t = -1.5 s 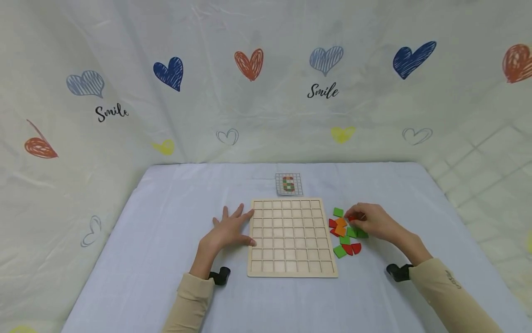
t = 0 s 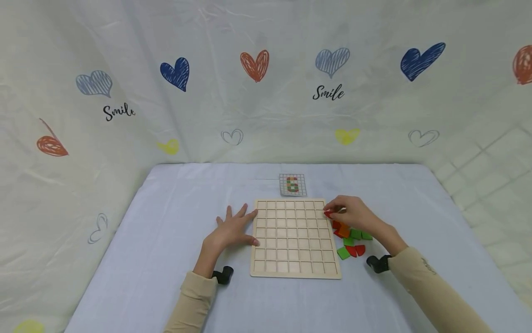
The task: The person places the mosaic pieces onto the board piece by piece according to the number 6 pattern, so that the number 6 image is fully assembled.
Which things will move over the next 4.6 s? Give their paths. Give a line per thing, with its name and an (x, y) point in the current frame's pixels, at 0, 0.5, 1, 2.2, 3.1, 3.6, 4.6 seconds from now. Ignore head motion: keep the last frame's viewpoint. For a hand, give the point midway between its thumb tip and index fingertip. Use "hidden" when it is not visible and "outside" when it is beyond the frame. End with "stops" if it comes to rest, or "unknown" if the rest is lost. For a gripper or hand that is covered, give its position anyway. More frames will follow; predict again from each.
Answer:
red quarter-circle tile: (328, 213) (321, 213) (310, 212) (299, 215) stops
right hand: (335, 214) (326, 215) (315, 212) (305, 214) (326, 215) (344, 226) (348, 234)

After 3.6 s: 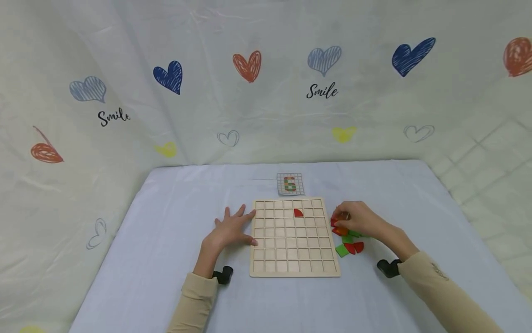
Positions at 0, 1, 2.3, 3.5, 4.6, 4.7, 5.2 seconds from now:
orange square tile: (341, 230) (341, 229) (328, 217) (297, 211) (287, 211) stops
right hand: (341, 222) (345, 230) (334, 219) (303, 212) (293, 214) (293, 214) (300, 214)

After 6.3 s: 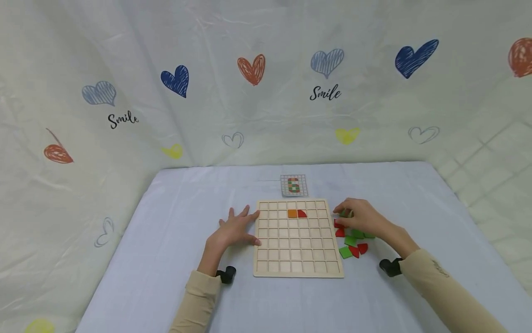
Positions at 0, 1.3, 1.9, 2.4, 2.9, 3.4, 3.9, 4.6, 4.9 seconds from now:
red quarter-circle tile: (338, 224) (336, 221) (334, 218) (323, 214) (305, 213) (292, 212) (283, 213) stops
right hand: (343, 219) (341, 225) (338, 220) (329, 216) (313, 213) (300, 213) (287, 212) (287, 214) (291, 212)

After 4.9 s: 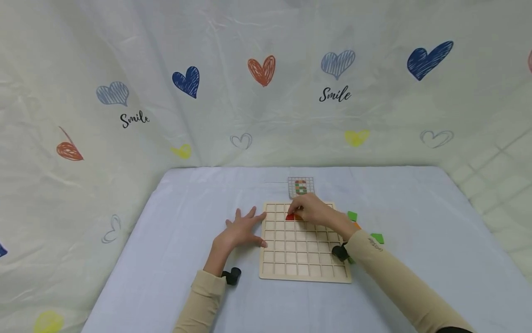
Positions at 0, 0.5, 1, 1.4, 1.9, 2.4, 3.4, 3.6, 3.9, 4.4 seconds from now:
green square tile: (352, 216) hidden hidden hidden (353, 214) (352, 214) (336, 214) (332, 215) (324, 217) (309, 221)
right hand: (298, 214) (317, 211) (338, 211) (349, 210) (358, 216) (355, 215) (343, 215) (339, 217) (331, 219) (316, 223)

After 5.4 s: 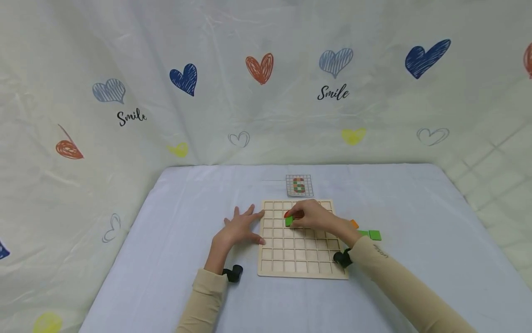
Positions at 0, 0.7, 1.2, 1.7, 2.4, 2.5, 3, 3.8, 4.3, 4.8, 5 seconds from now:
orange square tile: (354, 224) (354, 224) (354, 224) (354, 224) (354, 224) (354, 224) (357, 223) (350, 221) (339, 221) (322, 222) (318, 223)
right hand: (296, 223) (298, 223) (318, 223) (339, 223) (355, 230) (357, 230) (361, 227) (356, 223) (345, 222) (331, 223) (326, 224)

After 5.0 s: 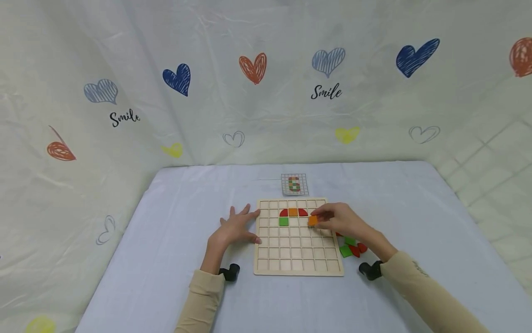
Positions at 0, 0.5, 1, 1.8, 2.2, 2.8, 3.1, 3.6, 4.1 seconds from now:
orange square tile: (313, 221) (302, 224) (290, 227) (284, 231) stops
right hand: (321, 222) (311, 226) (298, 230) (291, 233) (292, 233) (306, 229) (317, 226) (337, 220) (344, 223)

